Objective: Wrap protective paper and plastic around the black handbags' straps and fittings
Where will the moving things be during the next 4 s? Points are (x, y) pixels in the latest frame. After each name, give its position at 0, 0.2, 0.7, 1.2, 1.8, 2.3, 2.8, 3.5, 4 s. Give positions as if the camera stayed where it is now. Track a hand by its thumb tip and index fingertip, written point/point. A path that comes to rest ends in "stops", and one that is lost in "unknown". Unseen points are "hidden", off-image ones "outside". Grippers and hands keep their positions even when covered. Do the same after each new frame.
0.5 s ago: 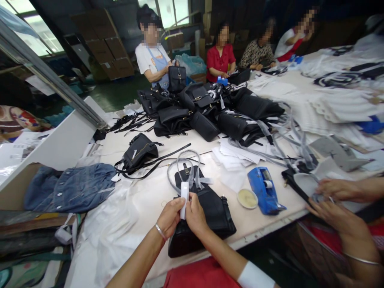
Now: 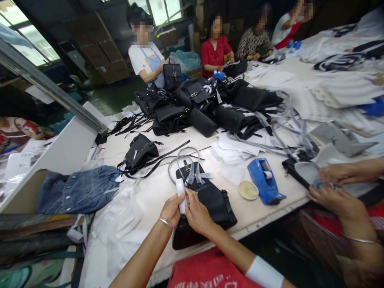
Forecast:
white protective paper wrap: (181, 195) (181, 195) (181, 194) (181, 197) (183, 197) (180, 199) (184, 198) (191, 197) (190, 197)
left hand: (187, 194)/(188, 194) (187, 193)/(187, 194) (188, 192)/(187, 192) (185, 200)/(187, 195) (186, 205)/(187, 201) (186, 205)/(185, 199) unknown
right hand: (188, 208)/(186, 190) (191, 210)/(190, 199) (186, 209)/(188, 208) (185, 211)/(188, 211) (186, 211)/(188, 210) (187, 210)/(188, 207) (197, 210)/(199, 205) (323, 188)/(320, 191) (291, 199)/(291, 205)

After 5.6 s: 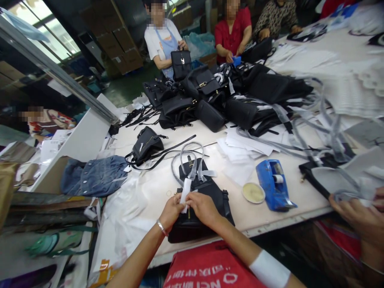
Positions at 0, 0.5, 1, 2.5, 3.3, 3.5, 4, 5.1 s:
black handbag with gold zipper and wrapped handles: (199, 203) (199, 199) (200, 194) (194, 208) (199, 205) (204, 203) (201, 203) (204, 200)
white protective paper wrap: hidden hidden hidden hidden hidden hidden (231, 186) (221, 184)
left hand: (188, 206)/(191, 197) (188, 205)/(191, 193) (189, 199)/(190, 190) (184, 195)/(187, 193) (178, 198)/(180, 194) (186, 195)/(186, 188) (228, 201)/(224, 198) (226, 194)/(227, 194)
right hand: (191, 202)/(187, 203) (190, 199)/(188, 200) (192, 197)/(191, 193) (192, 194)/(197, 192) (240, 175)/(237, 175) (241, 171)/(239, 171) (237, 185)/(235, 187) (233, 195)/(230, 189)

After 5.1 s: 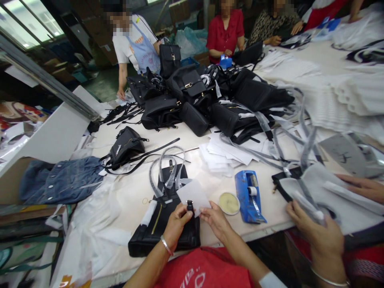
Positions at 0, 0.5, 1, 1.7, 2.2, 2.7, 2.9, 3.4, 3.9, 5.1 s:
white protective paper wrap: (194, 197) (195, 210) (195, 213) (195, 217) (199, 218) (201, 218) (201, 219) (201, 219) (199, 212) (210, 212)
left hand: (193, 211)/(196, 210) (194, 213)/(196, 208) (193, 212)/(186, 192) (193, 210)/(198, 200) (198, 214)/(202, 202) (201, 210)/(202, 202) (201, 211)/(204, 201) (208, 211)/(210, 206) (207, 211)/(207, 207) (206, 218)/(211, 214)
right hand: (203, 209)/(202, 202) (204, 210)/(205, 203) (199, 201)/(199, 199) (202, 200)/(203, 197) (204, 200)/(206, 196) (215, 202)/(211, 198) (213, 209)/(208, 206) (208, 205)/(207, 210) (206, 204)/(208, 209) (216, 208)/(215, 211)

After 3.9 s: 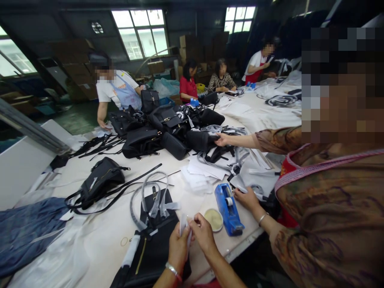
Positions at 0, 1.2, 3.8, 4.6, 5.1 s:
black handbag with gold zipper and wrapped handles: (156, 244) (156, 247) (153, 250) (151, 251) (154, 244)
white protective paper wrap: (185, 230) (196, 228) (188, 243) (187, 242) (183, 240)
left hand: (192, 226)/(192, 223) (193, 235)/(197, 230) (193, 233)/(193, 237) (193, 233)/(192, 236) (188, 231)/(191, 232)
right hand: (191, 220)/(193, 225) (200, 222)/(200, 226) unknown

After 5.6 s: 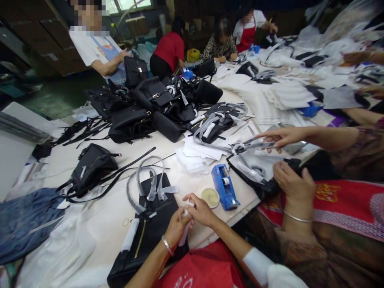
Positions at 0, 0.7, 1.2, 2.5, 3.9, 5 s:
black handbag with gold zipper and wrapped handles: (155, 229) (151, 236) (147, 238) (149, 243) (149, 238) (150, 238)
left hand: (192, 211)/(193, 212) (182, 221)/(188, 226) (184, 225)/(186, 224) (193, 232)/(190, 232) (188, 230)/(187, 229) (187, 230)/(186, 229)
right hand: (188, 205)/(184, 200) (191, 215)/(192, 207) (184, 226)/(184, 216) (189, 221)/(191, 223) (233, 195)/(235, 203) (214, 222)/(212, 222)

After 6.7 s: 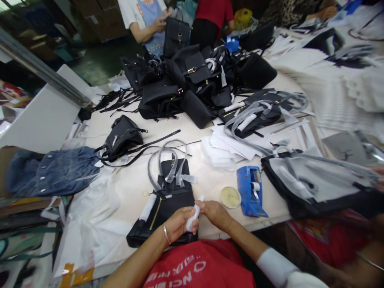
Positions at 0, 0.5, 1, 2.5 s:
black handbag with gold zipper and wrapped handles: (168, 206) (160, 210) (170, 206) (171, 213)
left hand: (195, 210)/(200, 216) (180, 209)/(178, 213) (153, 169)/(149, 172) (170, 208)/(176, 198)
right hand: (202, 212)/(195, 204) (192, 176)/(195, 166) unknown

